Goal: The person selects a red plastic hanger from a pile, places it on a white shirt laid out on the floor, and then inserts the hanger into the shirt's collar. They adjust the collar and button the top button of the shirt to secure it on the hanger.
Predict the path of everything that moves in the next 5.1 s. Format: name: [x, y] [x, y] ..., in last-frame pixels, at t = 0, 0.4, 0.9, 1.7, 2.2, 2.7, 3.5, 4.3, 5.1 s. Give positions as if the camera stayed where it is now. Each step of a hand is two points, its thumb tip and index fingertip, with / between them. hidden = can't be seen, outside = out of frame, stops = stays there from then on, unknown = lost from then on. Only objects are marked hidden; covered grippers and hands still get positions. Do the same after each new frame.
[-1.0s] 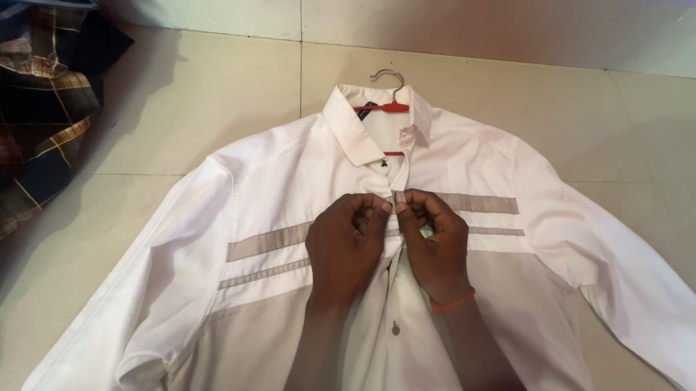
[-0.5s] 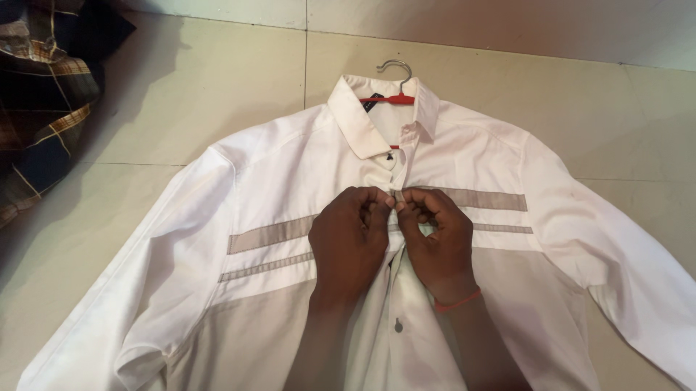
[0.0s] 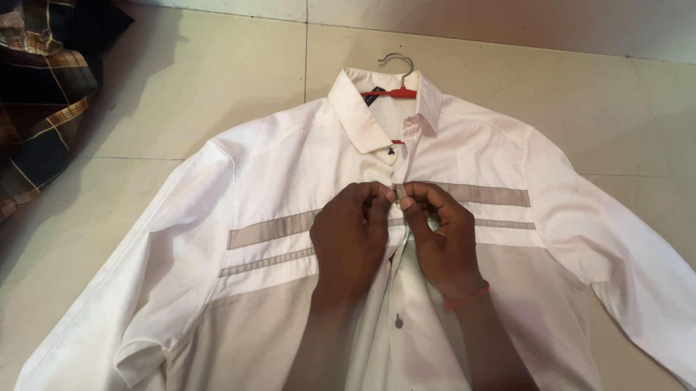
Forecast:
left hand: [388, 194]/[383, 195] [380, 198]/[382, 199] [383, 199]/[379, 193] [385, 191]/[384, 194] [386, 201]/[389, 198] [394, 191]/[390, 192] [391, 199]/[383, 177] [399, 197]/[393, 184] [361, 172]/[383, 189]
right hand: [404, 202]/[399, 194] [398, 206]/[396, 196] [393, 213]/[393, 197] [392, 205]/[403, 193] [426, 192]/[426, 185] [406, 196]/[429, 195] [395, 209]/[403, 199] [402, 203]/[408, 200] [405, 198]/[433, 198]

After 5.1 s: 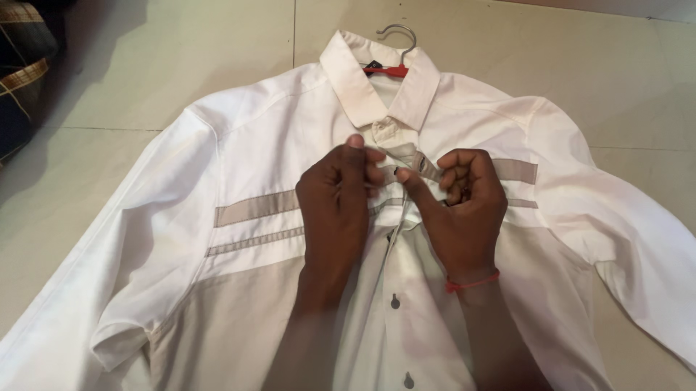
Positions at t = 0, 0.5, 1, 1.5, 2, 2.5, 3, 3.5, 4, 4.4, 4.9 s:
left hand: [360, 144]/[384, 164] [401, 173]/[390, 177] [394, 173]/[392, 176] [396, 172]/[393, 176] [395, 171]/[393, 177] [393, 169]/[394, 176] [393, 177]/[394, 176] [387, 170]/[386, 165] [386, 170]/[390, 173] [389, 171]/[388, 167] [388, 174]/[390, 180]
right hand: [408, 174]/[439, 173] [418, 173]/[418, 172] [409, 176]/[412, 174] [410, 176]/[410, 174] [414, 176]/[410, 168] [404, 188]/[403, 170] [402, 190]/[404, 173] [399, 185]/[407, 171] [397, 184]/[406, 174] [403, 183]/[409, 178] [405, 182]/[409, 173]

